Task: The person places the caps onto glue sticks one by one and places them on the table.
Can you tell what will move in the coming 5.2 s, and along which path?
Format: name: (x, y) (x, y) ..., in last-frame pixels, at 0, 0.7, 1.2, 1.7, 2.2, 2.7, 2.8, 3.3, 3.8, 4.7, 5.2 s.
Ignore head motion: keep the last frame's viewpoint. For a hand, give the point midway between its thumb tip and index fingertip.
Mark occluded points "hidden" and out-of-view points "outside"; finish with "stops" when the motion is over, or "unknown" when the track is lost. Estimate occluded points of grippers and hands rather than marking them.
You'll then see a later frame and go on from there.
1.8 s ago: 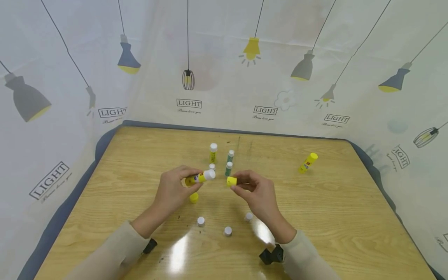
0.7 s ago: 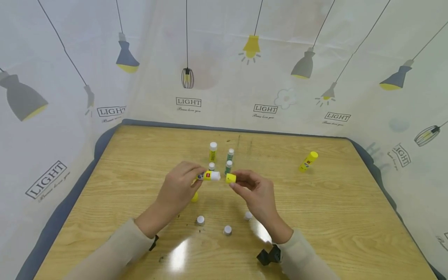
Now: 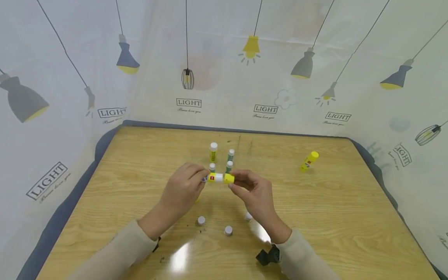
yellow glue stick: (209, 178) (211, 178) (211, 179) (212, 180) (213, 180) (214, 180) (215, 181) (215, 181) (216, 181) stops

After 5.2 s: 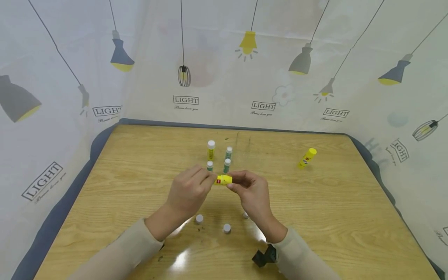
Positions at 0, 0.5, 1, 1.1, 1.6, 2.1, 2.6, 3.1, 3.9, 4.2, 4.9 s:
yellow glue stick: (217, 180) (220, 180) (222, 178) (221, 178) (226, 176) (233, 172) (241, 170) (249, 169) (266, 166) (275, 164) (288, 163)
yellow glue stick cap: (228, 180) (231, 180) (234, 178) (235, 178) (242, 176) (251, 172) (258, 170) (265, 168) (279, 163) (287, 161) (298, 158)
left hand: (215, 172) (217, 172) (219, 172) (219, 173) (218, 174) (217, 173) (215, 170) (212, 166) (210, 158) (208, 157) (204, 155)
right hand: (228, 177) (229, 177) (232, 175) (232, 175) (240, 173) (249, 170) (256, 168) (263, 166) (276, 161) (283, 158) (293, 155)

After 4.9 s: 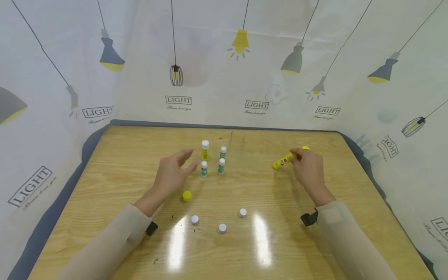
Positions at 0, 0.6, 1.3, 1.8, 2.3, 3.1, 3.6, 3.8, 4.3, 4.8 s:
yellow glue stick: (282, 162) (289, 160) stops
left hand: (198, 155) (197, 153) (198, 150) (200, 150) (203, 150) (206, 150) stops
right hand: (287, 153) (292, 151) (291, 150) (291, 149) (293, 150) (283, 159) (277, 161) stops

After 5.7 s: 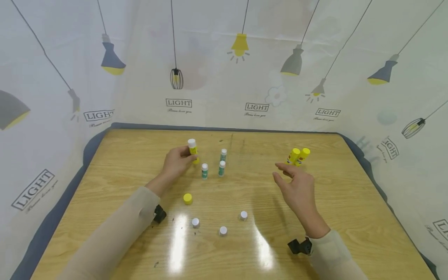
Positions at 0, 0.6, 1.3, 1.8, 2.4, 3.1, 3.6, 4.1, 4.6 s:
yellow glue stick: (193, 151) (190, 155) (181, 160) (178, 162) (178, 164) (174, 164) (173, 167) (172, 169) (175, 171)
yellow glue stick cap: (188, 198) (188, 198) (188, 198) (188, 198) (188, 198) (188, 198) (189, 200) (196, 194) (204, 187)
left hand: (198, 152) (194, 155) (186, 161) (184, 163) (183, 164) (180, 165) (179, 167) (178, 169) (180, 172)
right hand: (273, 167) (266, 168) (250, 171) (227, 178) (207, 185) (190, 194) (190, 197) (196, 191) (204, 186)

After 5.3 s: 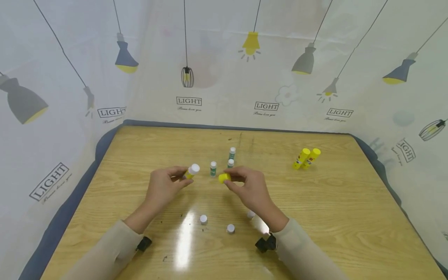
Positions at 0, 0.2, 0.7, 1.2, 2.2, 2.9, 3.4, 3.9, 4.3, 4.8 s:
yellow glue stick: (190, 173) (192, 173) (196, 175) (200, 176) (205, 176) (206, 176) (207, 177) (208, 177) stops
left hand: (194, 174) (196, 173) (200, 175) (201, 174) (202, 172) (204, 172) (205, 172) stops

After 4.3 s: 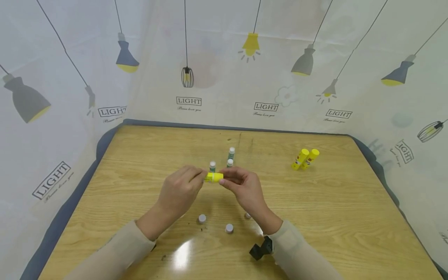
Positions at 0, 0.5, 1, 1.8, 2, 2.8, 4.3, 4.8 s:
yellow glue stick: (208, 177) (209, 178) (211, 178) (220, 175) (224, 174) (242, 170) (279, 160) (286, 160)
yellow glue stick cap: (219, 177) (220, 178) (222, 178) (234, 175) (240, 173) (258, 168) (289, 154) (293, 154)
right hand: (220, 175) (221, 175) (223, 175) (235, 172) (240, 171) (258, 166) (286, 152) (289, 152)

